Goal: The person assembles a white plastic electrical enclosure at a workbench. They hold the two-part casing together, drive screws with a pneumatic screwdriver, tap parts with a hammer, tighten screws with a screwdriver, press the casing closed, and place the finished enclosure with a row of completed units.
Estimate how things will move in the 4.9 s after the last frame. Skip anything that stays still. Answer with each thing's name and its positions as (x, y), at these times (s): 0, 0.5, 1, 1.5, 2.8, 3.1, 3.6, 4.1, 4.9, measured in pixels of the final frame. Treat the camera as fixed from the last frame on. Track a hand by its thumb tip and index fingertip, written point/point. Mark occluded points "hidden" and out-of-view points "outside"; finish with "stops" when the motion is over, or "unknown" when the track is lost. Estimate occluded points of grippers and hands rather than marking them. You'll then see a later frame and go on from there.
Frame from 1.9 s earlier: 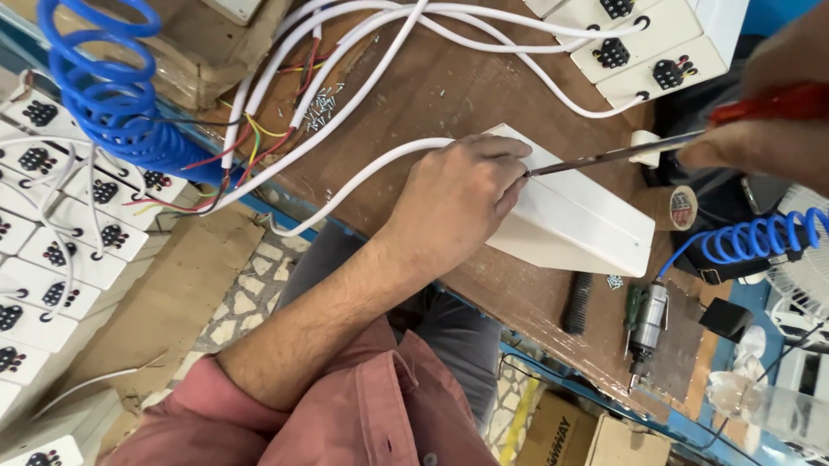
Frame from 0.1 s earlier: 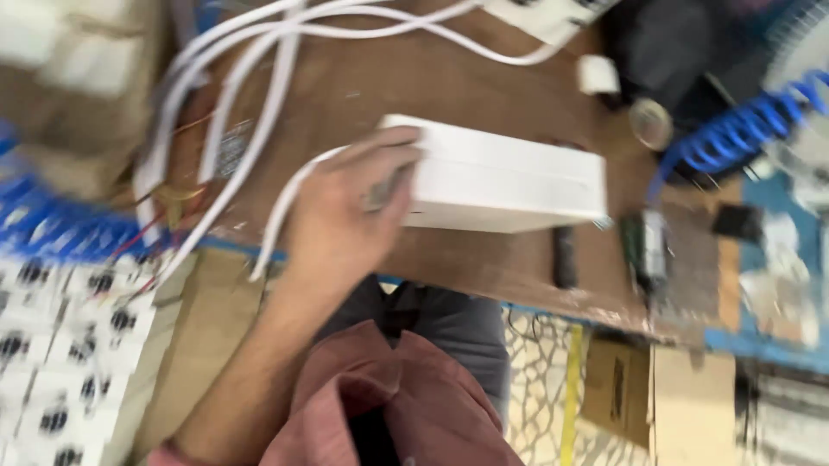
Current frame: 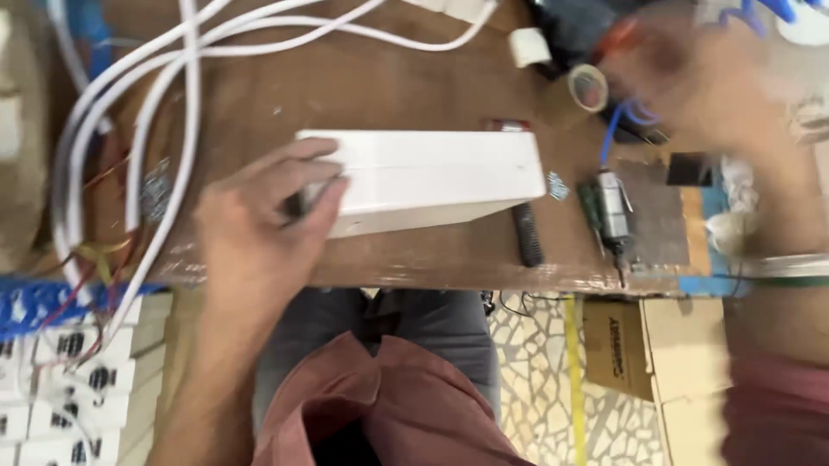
white electrical enclosure with cable: (421, 179) (413, 186) (445, 201) (393, 210) (365, 213) (362, 212) (371, 212) stops
red-handled screwdriver: (619, 41) (545, 197) stops
silver pneumatic screwdriver: (614, 216) (634, 236) (671, 251) (442, 7) outside (278, 3) (281, 15) (284, 12) (302, 26)
left hand: (341, 188)/(336, 166) (332, 194)/(320, 189) (326, 209)/(337, 186) (295, 196)/(303, 176) (275, 165)/(280, 152) (272, 162)/(277, 152) (273, 162)/(276, 147) (272, 164)/(278, 149) (270, 170)/(275, 141)
right hand: (606, 107)/(606, 89) (619, 244)/(649, 243) (695, 231)/(678, 229) (300, 87)/outside (232, 50)/outside (247, 61)/(286, 80) (210, 59)/(220, 47) (218, 69)/(206, 25) (232, 90)/(239, 57)

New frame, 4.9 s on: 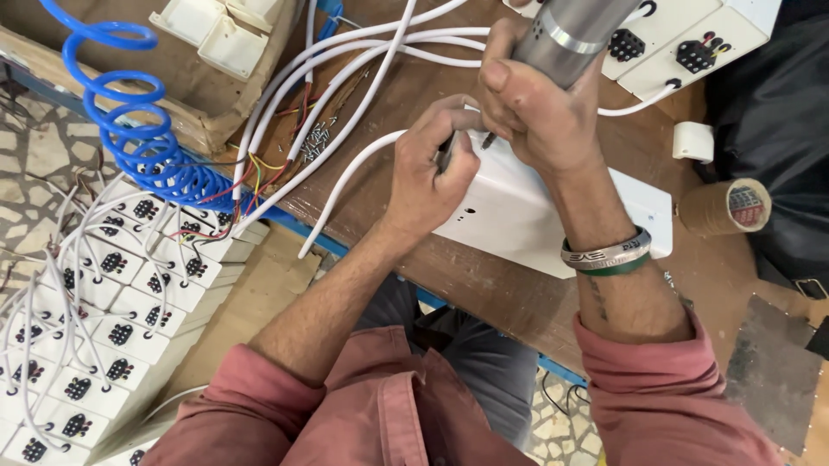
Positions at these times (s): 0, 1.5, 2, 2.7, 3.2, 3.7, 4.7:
white electrical enclosure with cable: (531, 210) (512, 259) (477, 268) (510, 259) (497, 247) (262, 225) (210, 334)
silver pneumatic screwdriver: (565, 41) (749, 373) stops
left hand: (464, 151)/(481, 129) (467, 294)/(452, 180) (414, 245)/(388, 251) (406, 289)/(406, 206) (355, 292)/(339, 291) (92, 433)/(102, 426) (148, 384)/(154, 387)
right hand: (493, 73)/(508, 53) (698, 333)/(657, 327) (607, 310)/(565, 324) (537, 323)/(558, 296) (527, 315)/(550, 275) (333, 302)/(325, 267) (359, 279)/(357, 263)

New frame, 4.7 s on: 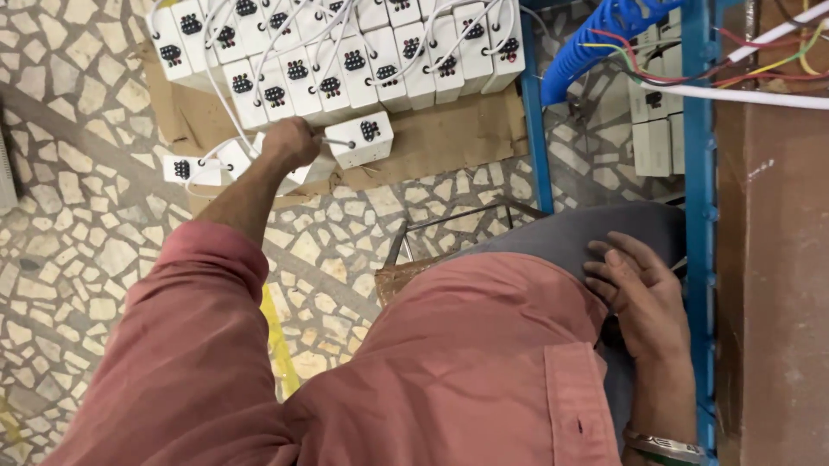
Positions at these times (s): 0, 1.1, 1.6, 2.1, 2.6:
white electrical enclosure with cable: (361, 140) (337, 136) (337, 136) hidden hidden
right hand: (614, 259)/(610, 237) (609, 253)/(607, 228) (697, 383)/(686, 349) (742, 461)/(766, 440) (749, 395)/(780, 396)

